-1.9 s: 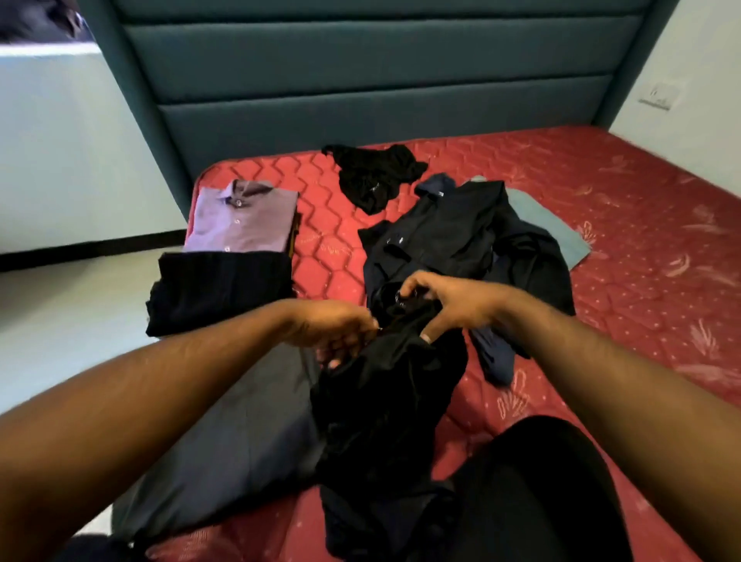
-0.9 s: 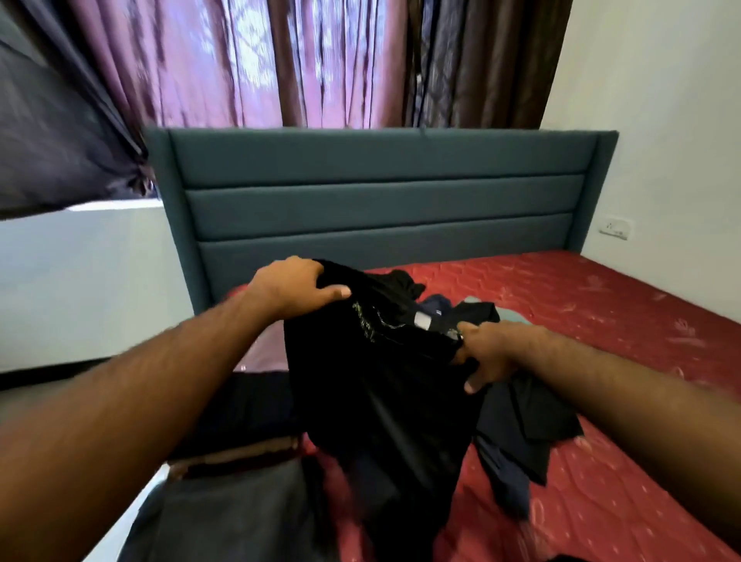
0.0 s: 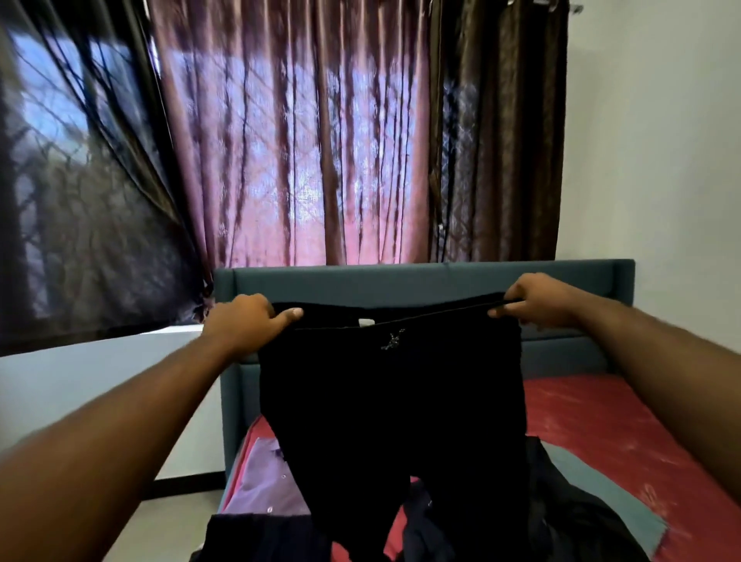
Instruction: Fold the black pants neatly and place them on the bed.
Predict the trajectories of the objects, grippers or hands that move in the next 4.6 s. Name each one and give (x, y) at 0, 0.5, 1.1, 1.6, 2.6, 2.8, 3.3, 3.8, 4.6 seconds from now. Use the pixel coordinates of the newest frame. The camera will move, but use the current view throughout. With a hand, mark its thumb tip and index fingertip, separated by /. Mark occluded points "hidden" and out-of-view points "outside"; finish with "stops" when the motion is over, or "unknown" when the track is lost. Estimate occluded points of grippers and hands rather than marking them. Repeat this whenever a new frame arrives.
black drawstring pants: (405, 429) (425, 420) (425, 453) (419, 461) (474, 233) (447, 296) (408, 207) outside outside
left hand: (302, 308)/(259, 335) (289, 299)/(294, 285) (400, 315)/(397, 309) (410, 312)/(415, 284) outside (328, 163)/(331, 154) (344, 34)/(331, 15) outside (382, 558)/(378, 552)
right hand: (490, 314)/(517, 323) (508, 292)/(510, 293) (439, 328)/(444, 317) (431, 348)/(427, 341) outside (469, 161)/(435, 138) (459, 9)/outside outside outside/(426, 558)

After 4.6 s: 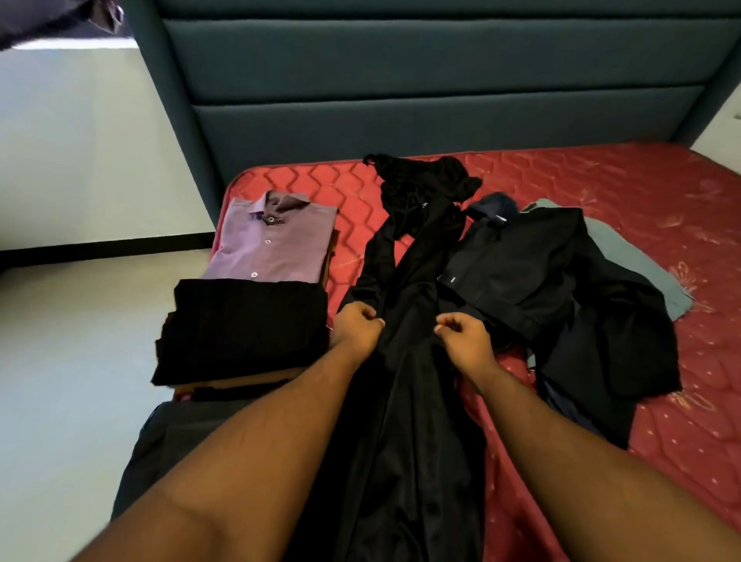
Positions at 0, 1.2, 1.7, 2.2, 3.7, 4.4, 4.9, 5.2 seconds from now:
black drawstring pants: (405, 382) (396, 481) outside (497, 328) (503, 241) (477, 185) (508, 325) (442, 470)
left hand: (383, 324)/(378, 318) (345, 386)/(331, 399) (291, 404)/(292, 436) unknown
right hand: (436, 333)/(432, 325) (435, 448)/(421, 446) (456, 376)/(468, 378) unknown

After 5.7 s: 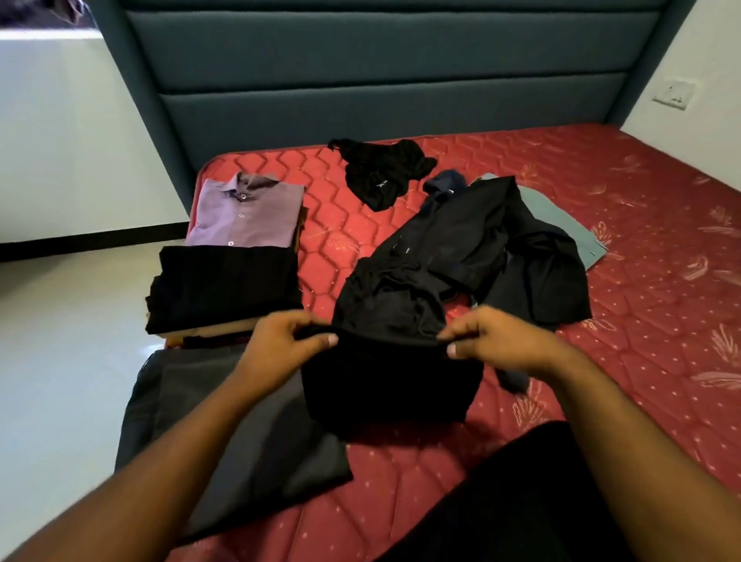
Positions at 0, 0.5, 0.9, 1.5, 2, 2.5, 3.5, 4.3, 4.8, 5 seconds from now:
black drawstring pants: (391, 353) (391, 300) (371, 288) (350, 216) (341, 225) stops
blue-black formal trousers: (486, 249) (486, 249) (486, 249) (486, 249) (505, 276) (484, 321) (411, 326) (408, 313) (379, 350) (379, 317)
left hand: (338, 340)/(335, 335) (367, 303)/(350, 303) (343, 290)/(338, 283) (333, 236)/(307, 228) (357, 280)/(351, 249) (426, 464)/(390, 370) (336, 497)/(338, 437) (321, 358)/(329, 334) (324, 285)/(329, 266) (347, 234)/(335, 192)
right hand: (453, 355)/(435, 347) (421, 309)/(442, 304) (402, 296)/(396, 288) (384, 237)/(386, 233) (425, 305)/(434, 287) (413, 374)/(419, 351) (458, 407)/(430, 366) (350, 373)/(350, 328) (340, 305)/(343, 272) (350, 232)/(358, 193)

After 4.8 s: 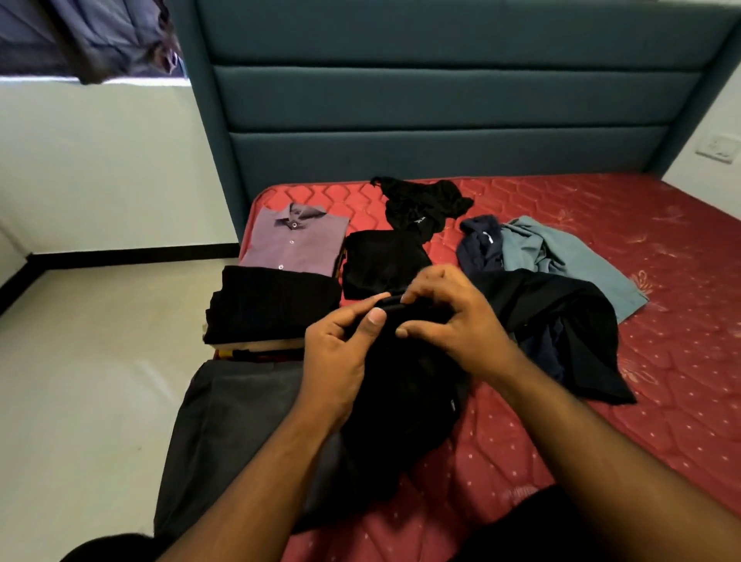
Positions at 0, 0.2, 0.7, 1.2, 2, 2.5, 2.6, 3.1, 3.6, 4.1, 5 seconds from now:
blue-black formal trousers: (417, 377) (419, 346) (450, 214) outside outside (427, 225) (418, 302) (410, 375) (417, 370) (420, 339) (395, 327)
left hand: (382, 310)/(386, 294) (409, 268)/(401, 232) (317, 169)/(320, 154) unknown
right hand: (395, 330)/(400, 300) (410, 266)/(420, 234) outside unknown

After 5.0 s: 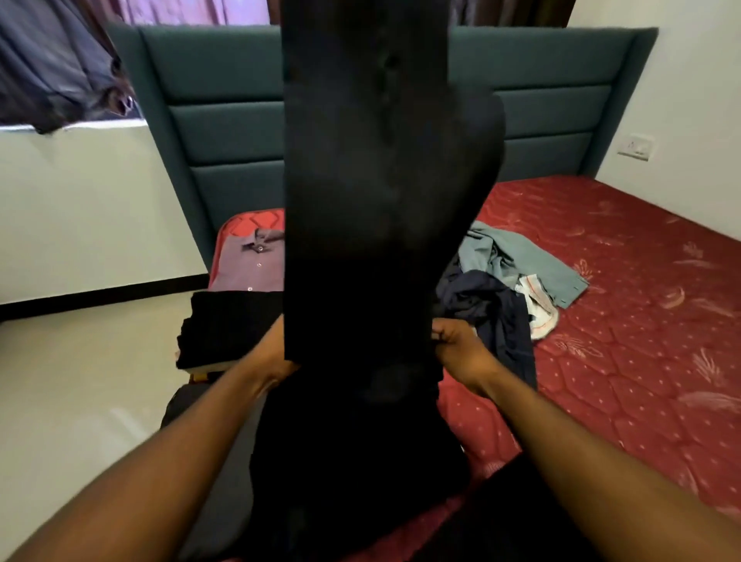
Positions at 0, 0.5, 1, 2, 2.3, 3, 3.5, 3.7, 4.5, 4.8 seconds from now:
blue-black formal trousers: (365, 336) (361, 404) (357, 398) (370, 235) (367, 197) (390, 322) (392, 352) (389, 351) (379, 416) (378, 416)
left hand: (325, 342)/(324, 337) (294, 296)/(317, 286) (287, 300)/(283, 288) (291, 54)/(269, 45) (281, 2)/(261, 1) (341, 204)/(341, 199) (359, 262)/(358, 260) (361, 248)/(358, 249) (347, 458)/(334, 425) (372, 472)/(368, 487)
right hand: (432, 352)/(405, 339) (419, 299)/(416, 287) (410, 288)/(416, 260) (443, 58)/(441, 40) (476, 2)/(478, 6) (439, 210)/(439, 202) (421, 266)/(418, 260) (423, 259)/(422, 254) (451, 441)/(438, 443) (430, 466)/(426, 445)

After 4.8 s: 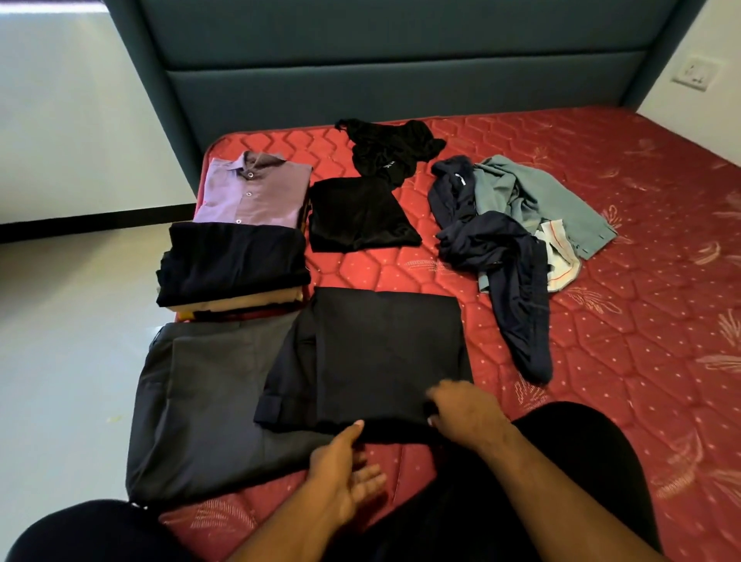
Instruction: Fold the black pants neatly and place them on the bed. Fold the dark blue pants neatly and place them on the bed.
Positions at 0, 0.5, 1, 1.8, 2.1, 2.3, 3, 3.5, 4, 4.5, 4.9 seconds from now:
blue-black formal trousers: (376, 362) (372, 363) (368, 373) (277, 399) (286, 398) (283, 396) (221, 386) stops
navy blue track pants: (496, 250) (496, 250) (496, 250) (496, 250) (496, 250) (496, 250) (496, 250) (493, 253) (426, 295) (423, 309) (414, 304)
left hand: (369, 424)/(363, 437) (399, 389)/(376, 383) (302, 369)/(298, 343) (230, 315)/(242, 310) (253, 321)/(251, 311) (248, 316)/(235, 310) (388, 324)/(373, 281) (438, 309)/(435, 272) (406, 357)/(399, 352) (400, 384)/(404, 355) (368, 342)/(376, 351)
right hand: (430, 420)/(427, 398) (398, 299)/(386, 281) (400, 325)/(389, 322) (265, 438)/(298, 414) (308, 417)/(310, 398) (321, 401)/(314, 386) (424, 337)/(428, 339) (489, 327)/(497, 311) (429, 417)/(394, 396) (450, 432)/(433, 408) (393, 416)/(407, 367)

